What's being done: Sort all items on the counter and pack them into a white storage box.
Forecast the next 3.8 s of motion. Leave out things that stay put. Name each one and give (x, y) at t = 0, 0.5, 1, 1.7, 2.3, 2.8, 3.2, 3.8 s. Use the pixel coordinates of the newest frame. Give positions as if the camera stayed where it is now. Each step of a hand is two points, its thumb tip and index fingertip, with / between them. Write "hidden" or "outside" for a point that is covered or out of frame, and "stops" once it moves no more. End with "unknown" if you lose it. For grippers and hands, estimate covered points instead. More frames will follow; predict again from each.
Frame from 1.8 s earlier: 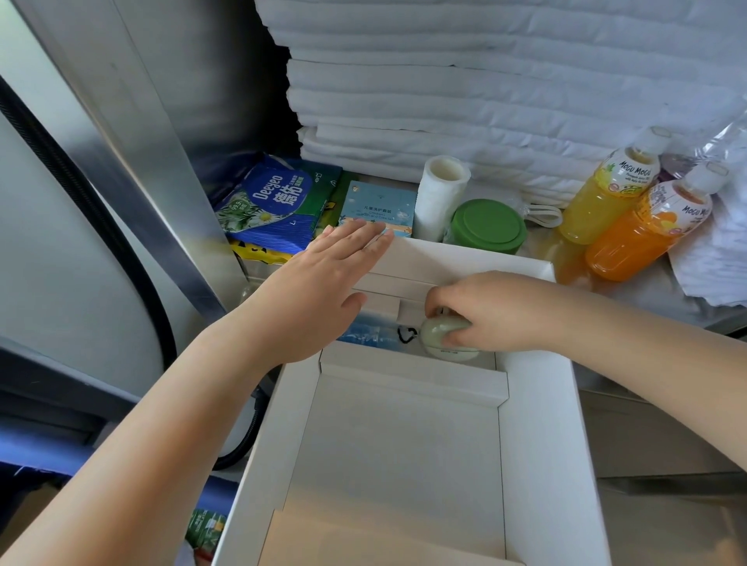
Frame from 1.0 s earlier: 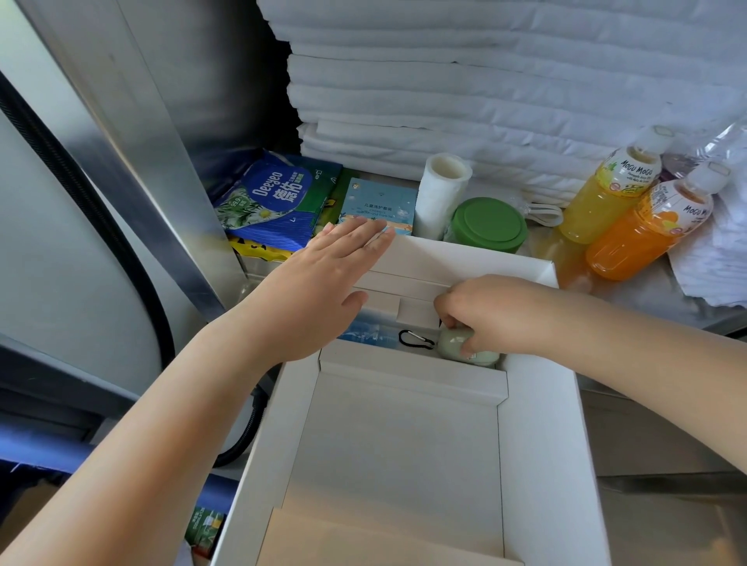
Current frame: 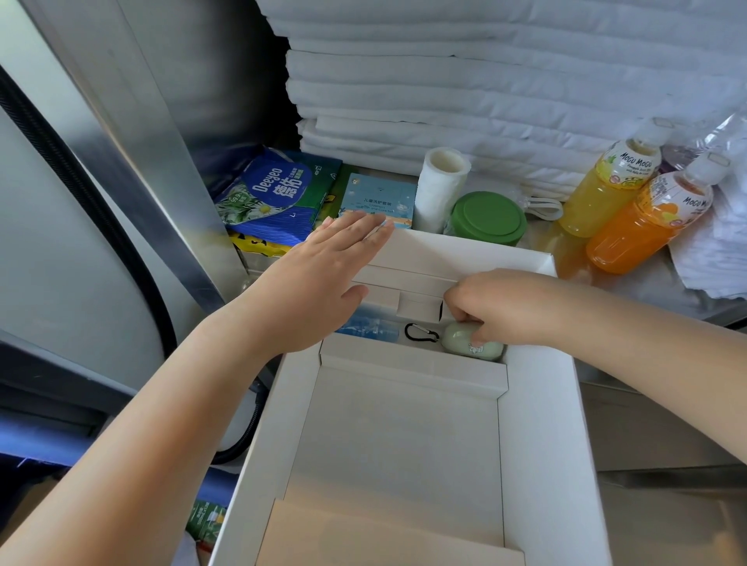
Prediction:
blue Deeyeo wet wipes pack: (277, 195) (277, 195) (277, 195) (280, 188) (278, 176) (306, 138) (351, 95) (396, 263)
green banana chips bag: (331, 202) (331, 202) (331, 202) (322, 218) (324, 202) (340, 149) (431, 128) (435, 336)
left hand: (370, 274)/(393, 203) (370, 276)/(393, 203) (370, 252)/(389, 200) (285, 246)/(289, 194) (278, 217)/(293, 170) (273, 188)/(288, 136) (323, 158)/(349, 106) (329, 316)/(373, 271)
right hand: (469, 337)/(468, 315) (472, 338)/(473, 316) (443, 245)/(440, 242) (442, 246)/(438, 249) (443, 244)/(439, 246) (441, 243)/(437, 247) (485, 201)/(514, 150) (476, 338)/(443, 238)

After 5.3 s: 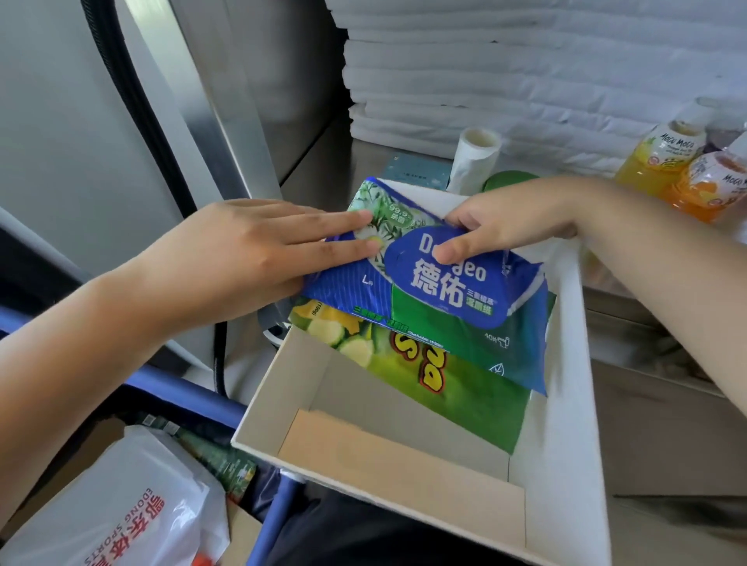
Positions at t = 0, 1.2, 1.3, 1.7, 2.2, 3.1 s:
blue Deeyeo wet wipes pack: (434, 287) (425, 384) (423, 390) (428, 350) (449, 266) (451, 263)
green banana chips bag: (418, 368) (420, 428) (420, 428) (420, 428) (420, 428) (419, 384)
left hand: (320, 266)/(371, 241) (389, 335)/(404, 289) (390, 335)/(402, 300) (397, 269)/(404, 264) (390, 213)/(409, 180) (362, 387)/(440, 326)
right hand: (437, 261)/(439, 267) (432, 346)/(426, 324) (437, 354)/(427, 325) (468, 311)/(479, 303) (489, 224)/(481, 204) (478, 373)/(462, 342)

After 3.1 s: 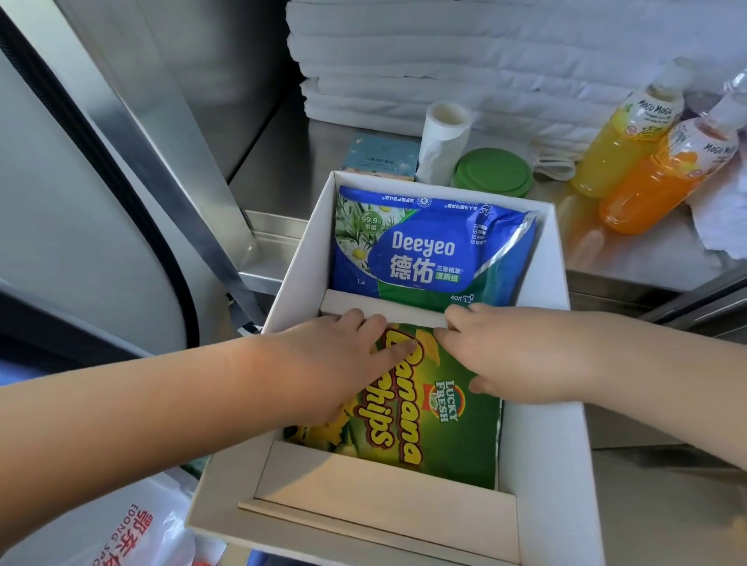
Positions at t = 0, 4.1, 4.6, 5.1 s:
left hand: (343, 400)/(420, 327) (383, 344)/(426, 304) (395, 265)/(423, 191) (402, 243)/(403, 200)
right hand: (463, 375)/(444, 341) (439, 354)/(428, 351) (478, 240)/(474, 199) (466, 237)/(469, 211)

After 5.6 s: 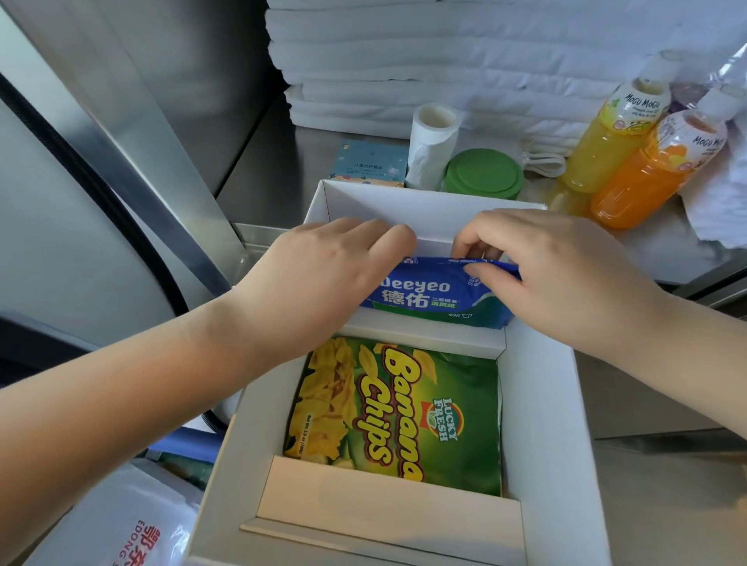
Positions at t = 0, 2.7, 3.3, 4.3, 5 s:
blue Deeyeo wet wipes pack: (430, 292) (407, 420) (462, 369) stops
left hand: (375, 293)/(386, 249) (348, 441)/(415, 358) (402, 266)/(415, 175) (412, 255)/(424, 168) (417, 254)/(424, 165)
right hand: (470, 265)/(461, 255) (461, 455)/(462, 441) (470, 285)/(464, 236) (454, 264)/(443, 211) (467, 244)/(453, 215)

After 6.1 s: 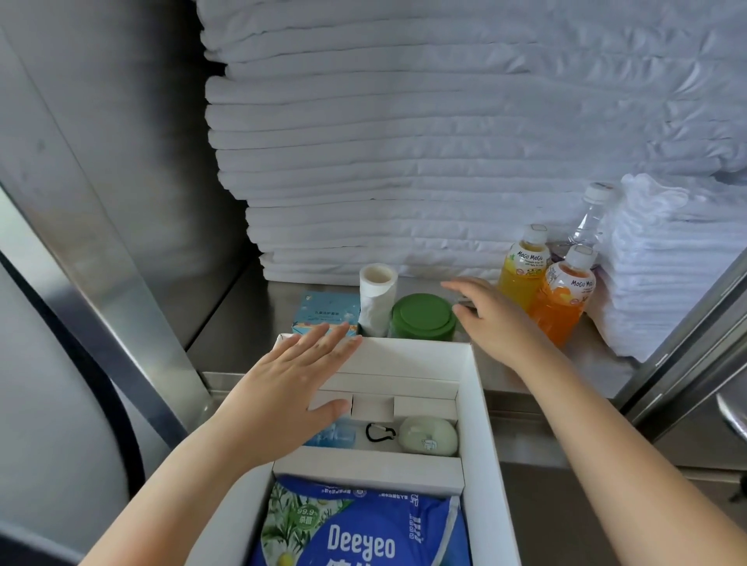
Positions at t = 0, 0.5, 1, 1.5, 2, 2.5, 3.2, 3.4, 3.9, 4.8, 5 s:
clear water bottle with purple label: (574, 243) (565, 245) (556, 246) (560, 243) (572, 184) (434, 277) (358, 380) (341, 421) (321, 475) (304, 529) (288, 526)
left hand: (356, 390)/(357, 318) (356, 393)/(355, 320) (356, 390)/(355, 318) (357, 392)/(356, 321) (356, 392)/(355, 320) (358, 396)/(359, 320) (371, 390)/(347, 335) (348, 418)/(334, 366) (333, 442)/(316, 380) (348, 551)/(347, 429) (328, 551)/(329, 420)
right hand: (451, 306)/(438, 280) (542, 207)/(550, 179) (583, 227)/(594, 189) (598, 199)/(587, 160) (611, 97)/(591, 50) (445, 188)/(424, 137) (344, 280)/(335, 241) (334, 311)/(327, 283) (321, 352)/(329, 343) (340, 417)/(312, 402) (344, 428)/(305, 402)

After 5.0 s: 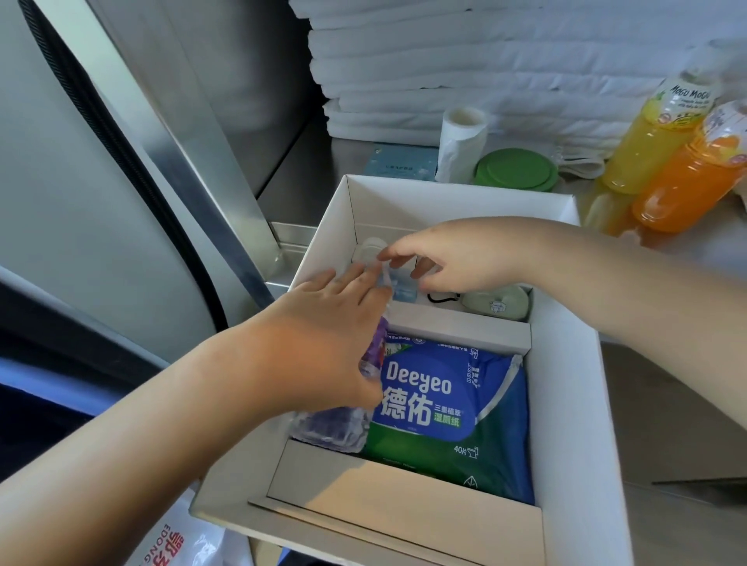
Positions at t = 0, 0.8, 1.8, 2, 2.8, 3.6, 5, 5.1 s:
clear water bottle with purple label: (360, 356) (360, 349) (347, 345) stops
orange Mogu Mogu drink bottle: (693, 172) (693, 172) (693, 172) (693, 172) (647, 146) (474, 213) (473, 249) (472, 250)
left hand: (397, 379)/(403, 268) (396, 362)/(403, 265) (423, 252)/(428, 159) (423, 252)/(426, 158) (420, 259)/(426, 173) (435, 284)/(425, 175) (439, 269)/(457, 210) (444, 273)/(455, 213)
right hand: (415, 279)/(375, 253) (417, 275)/(384, 244) (645, 116)/(658, 75) (698, 123)/outside (673, 107)/(660, 77) (484, 163)/(500, 147) (517, 247)/(504, 236) (506, 254)/(495, 243)

